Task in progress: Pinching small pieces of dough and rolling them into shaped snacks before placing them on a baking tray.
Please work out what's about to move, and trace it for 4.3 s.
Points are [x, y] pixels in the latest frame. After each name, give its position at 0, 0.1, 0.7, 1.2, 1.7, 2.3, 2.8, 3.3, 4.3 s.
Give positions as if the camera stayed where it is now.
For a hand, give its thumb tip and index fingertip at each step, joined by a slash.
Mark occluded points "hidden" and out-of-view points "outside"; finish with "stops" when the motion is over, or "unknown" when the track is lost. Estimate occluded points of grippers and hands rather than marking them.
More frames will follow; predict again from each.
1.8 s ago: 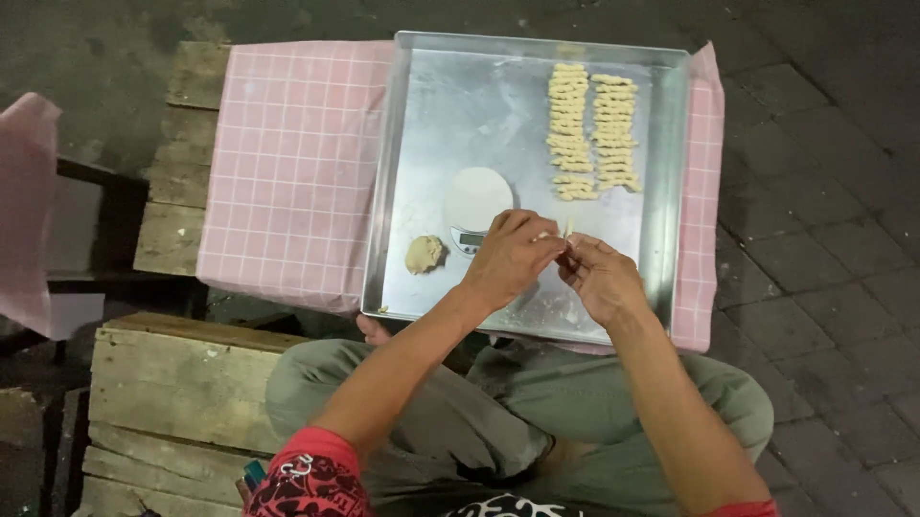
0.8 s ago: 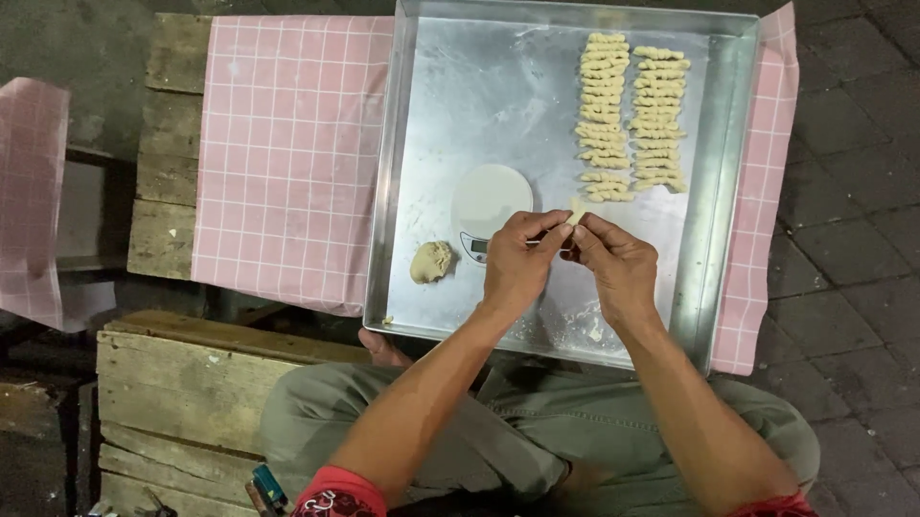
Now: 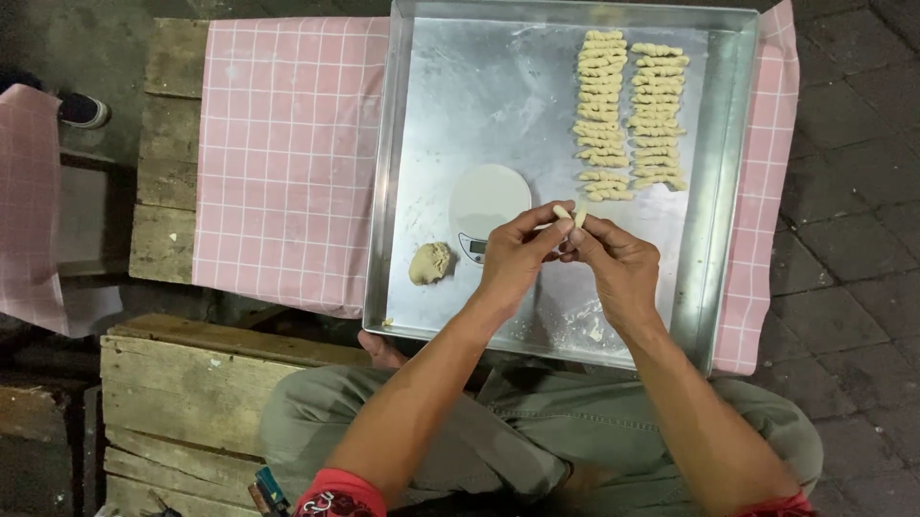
small dough strip: [571, 218] [569, 217] [563, 210] [560, 213] [561, 209] [564, 221] [573, 215] [581, 236] [585, 227]
left hand: [573, 225]/[569, 206] [569, 225]/[565, 208] [574, 218]/[566, 200] [558, 221]/[558, 209] [563, 219]/[562, 204] [561, 214]/[562, 205] [555, 216]/[557, 201] [565, 230]/[567, 228] [561, 260]/[559, 247]
right hand: [573, 233]/[575, 218] [577, 230]/[582, 212] [576, 229]/[579, 217] [565, 231]/[570, 214] [571, 232]/[573, 218] [573, 237]/[575, 213] [588, 230]/[595, 209] [612, 236]/[621, 221] [616, 222]/[624, 204]

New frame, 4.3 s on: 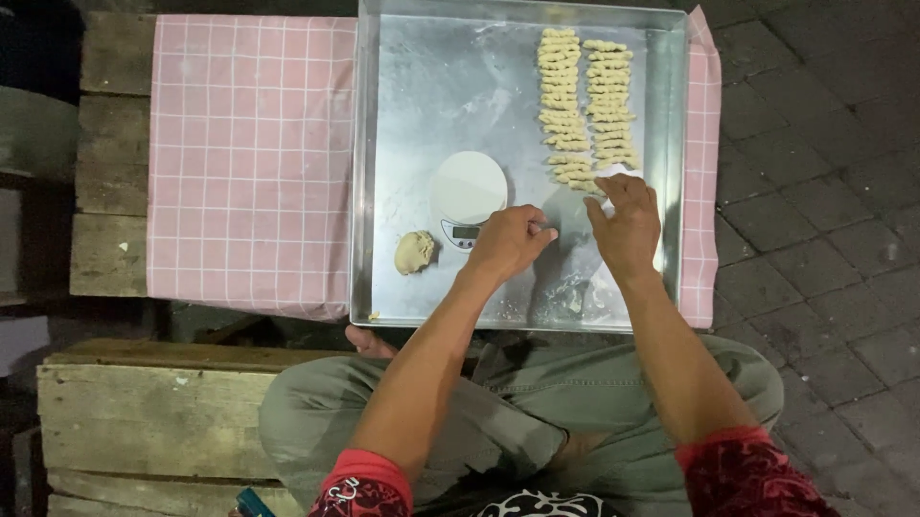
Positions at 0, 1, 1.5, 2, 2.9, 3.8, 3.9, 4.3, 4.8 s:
small dough strip: [584, 187] [583, 179] [582, 161] stops
large dough lump: [415, 251] [415, 251] [415, 251] [415, 251] [412, 197] [500, 220] [499, 220] [496, 215] [462, 211]
left hand: [546, 233]/[541, 223] [553, 246]/[550, 233] [555, 246]/[548, 230] [557, 259]/[550, 239] [416, 199]/[401, 187] [493, 243]/[500, 201] [496, 243]/[501, 204] [503, 235]/[498, 203] [469, 232]/[455, 199]
right hand: [590, 197]/[598, 178] [586, 188]/[586, 178] [581, 193]/[582, 184] [569, 186]/[568, 184] [570, 218]/[570, 207] [509, 237]/[517, 208] [509, 234]/[515, 209] [517, 215]/[519, 203] [529, 206]/[531, 189]

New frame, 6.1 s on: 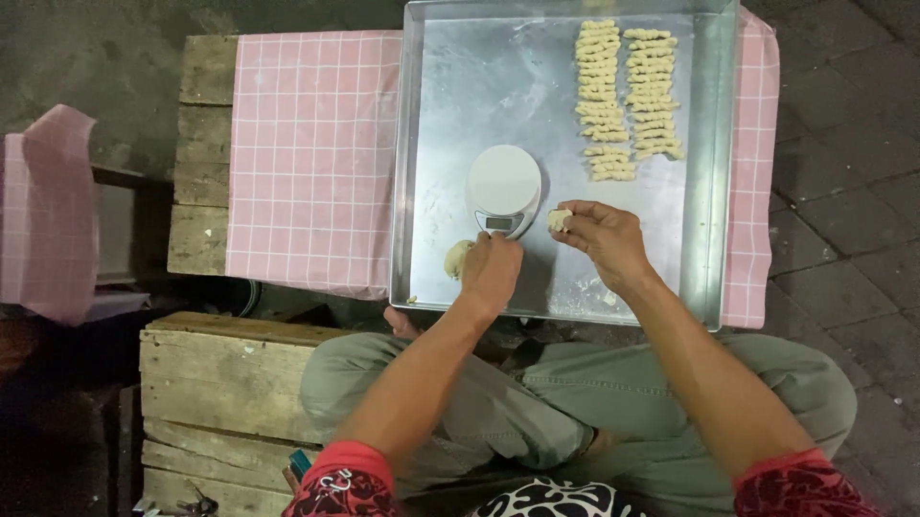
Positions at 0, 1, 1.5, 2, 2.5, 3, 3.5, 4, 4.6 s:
small dough piece: [559, 220] [538, 228] [534, 217] [545, 225] stops
left hand: [501, 261]/[500, 260] [524, 237]/[529, 230] [539, 223]/[531, 221] [539, 225]/[533, 216] [539, 224]/[535, 215] [535, 219]/[536, 225] [539, 226]/[533, 224] [536, 228]/[536, 226] [451, 232]/[456, 239]
right hand: [566, 222]/[562, 209] [548, 225]/[551, 217] [542, 229]/[545, 220] [553, 232]/[558, 216] [544, 237]/[549, 219] stops

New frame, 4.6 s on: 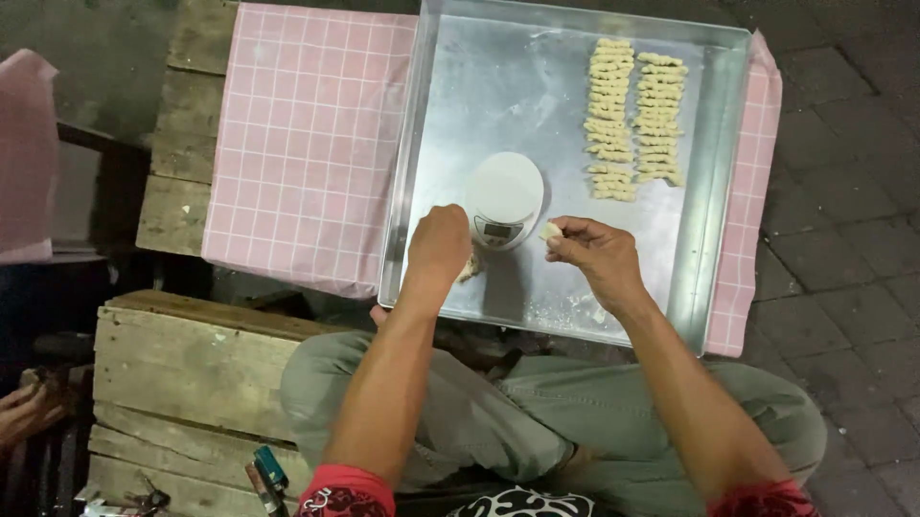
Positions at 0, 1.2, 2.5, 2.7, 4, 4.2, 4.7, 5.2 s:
small dough piece: [551, 233] [549, 236] [553, 224] [557, 235] [552, 300] hidden hidden hidden
left hand: [452, 230]/[457, 238] [537, 232]/[532, 223] [547, 225]/[547, 213] [548, 225]/[551, 231] [563, 242]/[588, 250] [572, 257]/[599, 273] [559, 236]/[584, 274] [544, 240]/[563, 238]
right hand: [549, 243]/[554, 225] [550, 244]/[554, 227] [557, 235]/[560, 216] [554, 242]/[560, 211] [548, 305]/[552, 203] [584, 268]/[588, 186] [560, 288]/[586, 217] [545, 231]/[586, 181]

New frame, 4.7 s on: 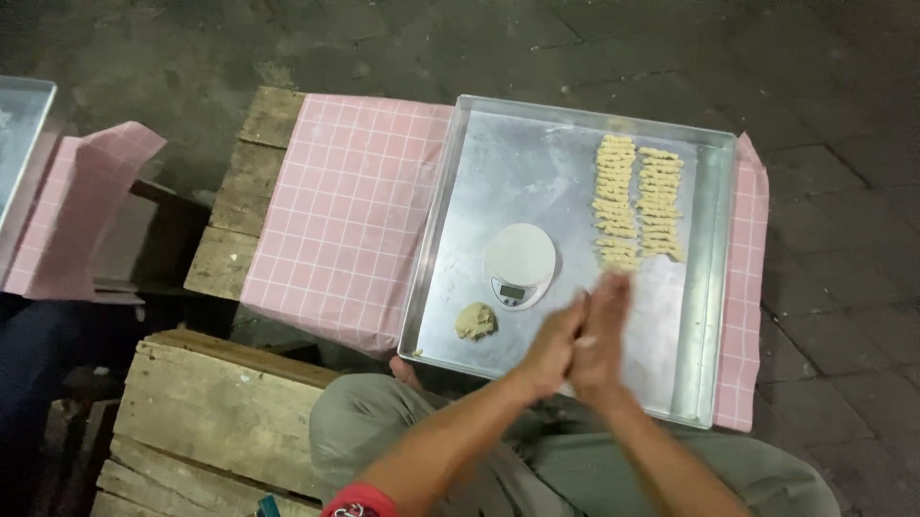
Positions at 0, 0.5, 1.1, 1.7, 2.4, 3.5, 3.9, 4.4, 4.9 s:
left hand: [578, 296]/[600, 333] [563, 301]/[580, 300] [602, 339]/[603, 327] [630, 372]/[641, 335] [663, 360]/[661, 307] [686, 317]/[675, 268] [693, 312]/[683, 261] [690, 312]/[681, 264] [680, 350]/[673, 298]
right hand: [579, 343]/[601, 282] [564, 293]/[601, 251] [713, 257]/[742, 250] [701, 286]/[746, 289] stops

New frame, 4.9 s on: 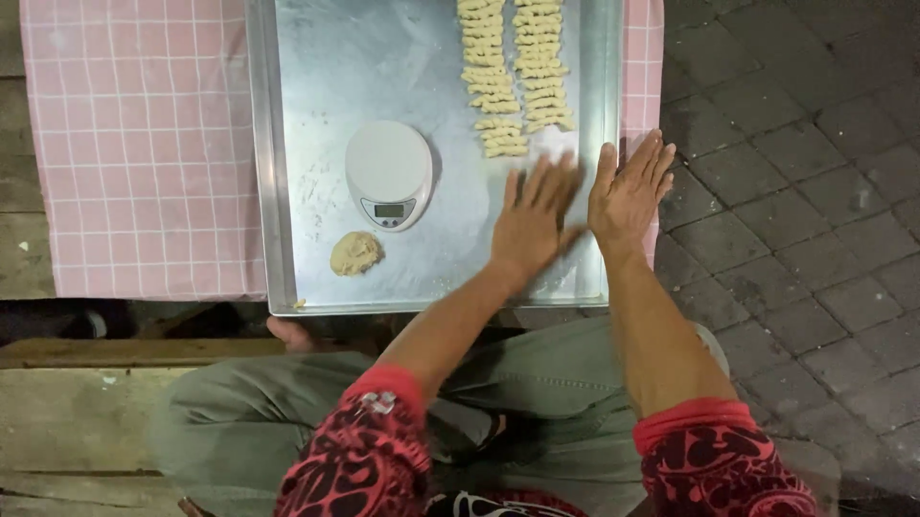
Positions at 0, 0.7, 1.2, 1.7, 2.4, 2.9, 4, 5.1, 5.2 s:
small dough piece: hidden hidden [538, 197] [511, 195] [514, 212] [497, 194] [476, 162] stops
left hand: [587, 230]/[576, 170] [591, 198]/[578, 141] [503, 208]/[508, 188] [490, 208]/[493, 195] [486, 235]/[483, 203] [502, 209]/[500, 203] [462, 168]/[465, 162] [475, 169]/[457, 156] [477, 167]/[475, 156]
right hand: [608, 147]/[654, 136] [606, 148]/[648, 136] [582, 168]/[599, 136] [524, 198]/[522, 191] [543, 223]/[547, 214] [517, 188]/[517, 202] [491, 173]/[499, 162] [484, 178]/[488, 165] [483, 180]/[488, 165]

